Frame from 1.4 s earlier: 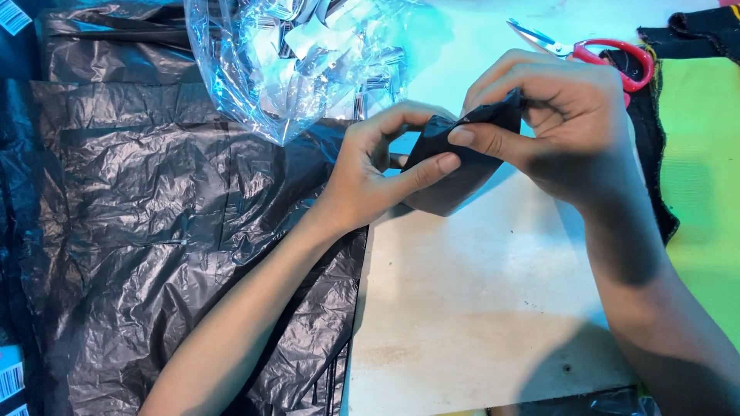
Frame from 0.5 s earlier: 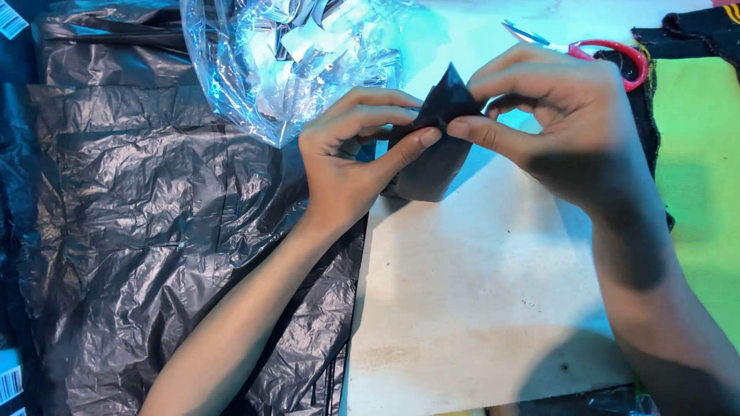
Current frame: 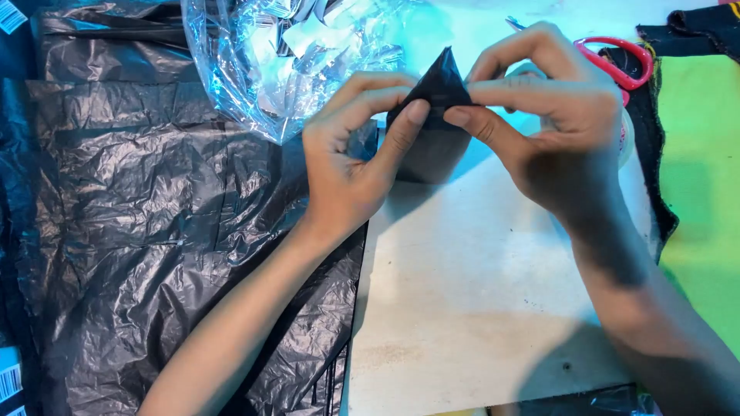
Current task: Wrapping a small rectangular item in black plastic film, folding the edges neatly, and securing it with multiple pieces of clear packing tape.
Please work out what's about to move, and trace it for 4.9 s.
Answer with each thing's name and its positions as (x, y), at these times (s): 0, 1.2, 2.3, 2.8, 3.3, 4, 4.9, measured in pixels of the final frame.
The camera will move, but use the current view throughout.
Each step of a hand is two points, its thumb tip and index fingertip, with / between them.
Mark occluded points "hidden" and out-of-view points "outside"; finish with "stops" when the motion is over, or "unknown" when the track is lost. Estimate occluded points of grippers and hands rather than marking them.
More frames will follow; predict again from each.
small package wrapped in black plastic: (431, 127) (447, 122) (434, 98) (433, 96) (431, 101) stops
left hand: (417, 107)/(422, 98) (449, 145)/(428, 125) (429, 153)/(414, 166) (440, 165)/(417, 179) (444, 191)/(424, 197) (439, 186)/(409, 199) (416, 163)/(414, 153)
right hand: (447, 106)/(457, 93) (462, 142)/(473, 132) (441, 150)/(437, 150) (436, 166)/(433, 161) (440, 172)/(421, 167) (447, 186)/(429, 165) (436, 177)/(420, 164)

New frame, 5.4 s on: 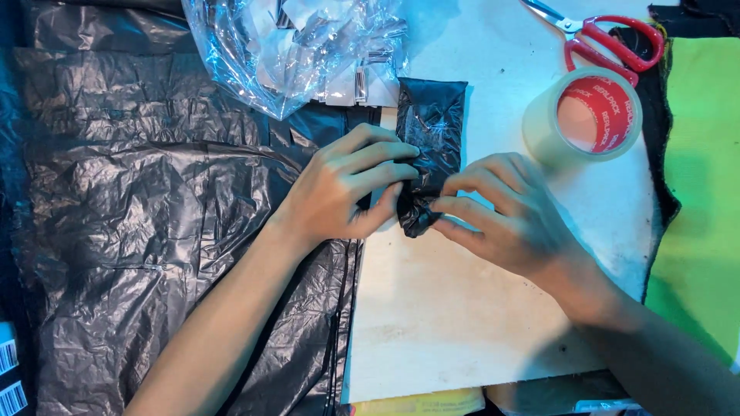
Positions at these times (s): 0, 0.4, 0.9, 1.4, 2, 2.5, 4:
left hand: (404, 183)/(414, 174) (408, 195)/(410, 189) (417, 212)/(400, 196) (418, 213)/(414, 197) (420, 200)/(408, 191) (418, 190)/(416, 176) (416, 186)/(424, 163)
right hand: (427, 216)/(434, 201) (432, 213)/(422, 202) (437, 208)/(426, 201) (439, 210)/(431, 206) (442, 207)/(434, 183) (442, 202)/(443, 161) (440, 178)/(441, 169)

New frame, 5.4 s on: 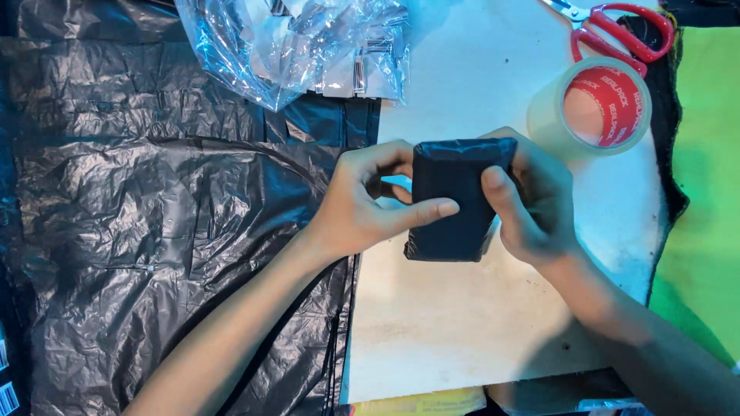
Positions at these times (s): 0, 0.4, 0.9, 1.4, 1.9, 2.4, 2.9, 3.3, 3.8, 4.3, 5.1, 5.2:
small package wrapped in black plastic: (453, 199) (442, 194) (446, 162) (440, 142) (430, 143) (428, 143) (423, 131) stops
roll of clear packing tape: (591, 111) (591, 111) (580, 102) (542, 120) (503, 143) (496, 150) (482, 151) (484, 164) (480, 165) stops
left hand: (446, 204)/(432, 174) (430, 179)/(421, 121) (430, 181)/(423, 151) (447, 194)/(437, 190) (432, 190)/(432, 174) (421, 195)/(429, 169) (453, 209)/(453, 186) (448, 214)/(453, 193) (448, 207)/(448, 193) stops
right hand: (491, 172)/(471, 172) (466, 160)/(460, 166) (515, 115)/(588, 72) (592, 136)/(593, 113) (552, 178)/(549, 135) (540, 180)/(539, 141) (515, 201)/(516, 150) (516, 199)/(523, 192) (487, 216)/(484, 187) (490, 216)/(482, 195) (483, 222)/(478, 205) (480, 226)/(479, 206)

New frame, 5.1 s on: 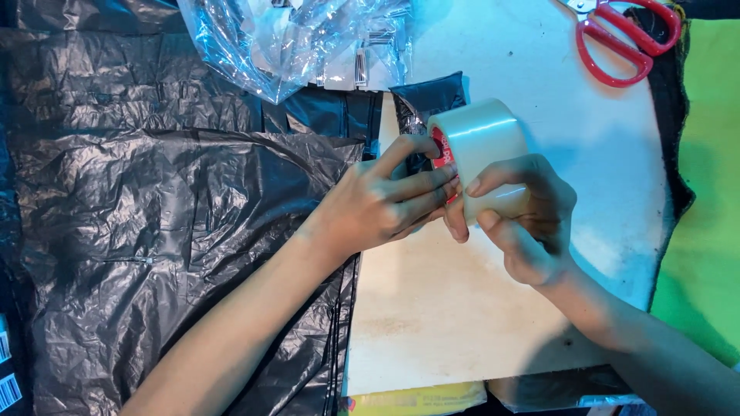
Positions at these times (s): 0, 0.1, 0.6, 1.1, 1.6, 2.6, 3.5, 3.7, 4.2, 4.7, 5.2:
right hand: (485, 215)/(480, 198) (482, 220)/(481, 199) (479, 216)/(482, 199) (476, 221)/(482, 203) (475, 222)/(482, 200) (492, 218)/(469, 200) (486, 217)/(462, 202) (495, 227)/(468, 203) (495, 209)/(456, 196) (490, 217)/(459, 205) (490, 210)/(460, 197)

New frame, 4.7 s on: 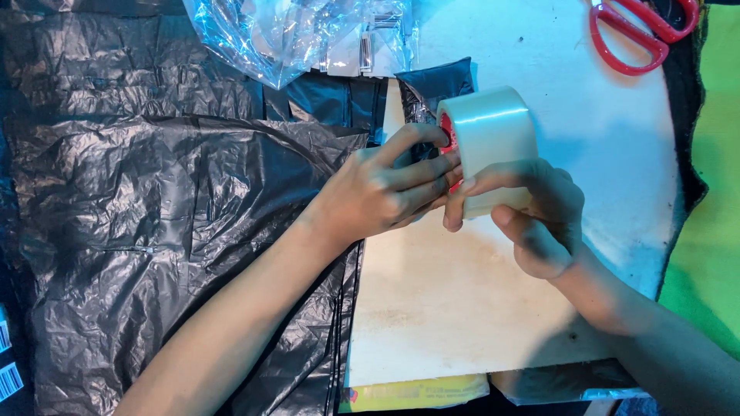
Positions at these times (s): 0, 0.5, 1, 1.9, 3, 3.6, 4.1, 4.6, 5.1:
small package wrapped in black plastic: (428, 110) (427, 111) (440, 108) (443, 108) (442, 110) (446, 118) (449, 124) (432, 109) (437, 107)
roll of clear packing tape: (488, 148) (487, 148) (502, 128) (507, 131) (501, 134) (525, 155) (511, 117) (505, 141) (503, 130)
left hand: (454, 187)/(452, 175) (453, 185)/(450, 172) (448, 185)/(458, 150) (443, 178)/(453, 148) (456, 201)/(457, 154) (458, 198)/(448, 109) (452, 172)/(444, 170) (445, 178)/(436, 168) (475, 225)/(469, 156)
right hand: (499, 208)/(466, 195) (499, 201)/(468, 188) (487, 182)/(541, 102) (487, 197)/(536, 118) (503, 173)/(551, 106) (534, 200)/(575, 114) (515, 165)/(572, 128) (559, 180)/(550, 134) (518, 182)/(549, 130)

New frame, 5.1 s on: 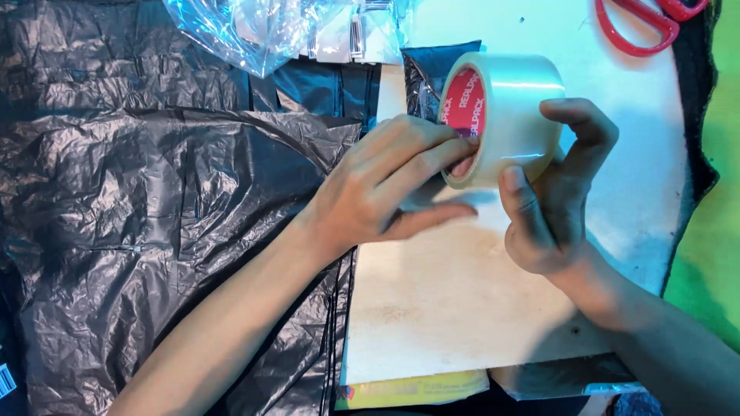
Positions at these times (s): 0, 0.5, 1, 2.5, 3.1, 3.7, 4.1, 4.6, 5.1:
small package wrapped in black plastic: (431, 97) (419, 102) (415, 100) (412, 105) stops
roll of clear packing tape: (502, 120) (484, 125) (480, 117) stops
left hand: (472, 221)/(465, 149) (462, 206)/(451, 177) (460, 197)/(454, 166) (456, 197)/(451, 160) (458, 200)/(456, 166) (456, 200)/(454, 165) (455, 199)/(454, 167) (449, 194)/(456, 173) (452, 192)/(456, 170)
right hand: (518, 175)/(550, 119) (498, 187)/(532, 144) (492, 181)/(529, 146) (506, 168)/(539, 146) (497, 174)/(522, 146) (492, 176)/(512, 155) (493, 176)/(509, 158) (493, 183)/(508, 163) (472, 195)/(507, 160)

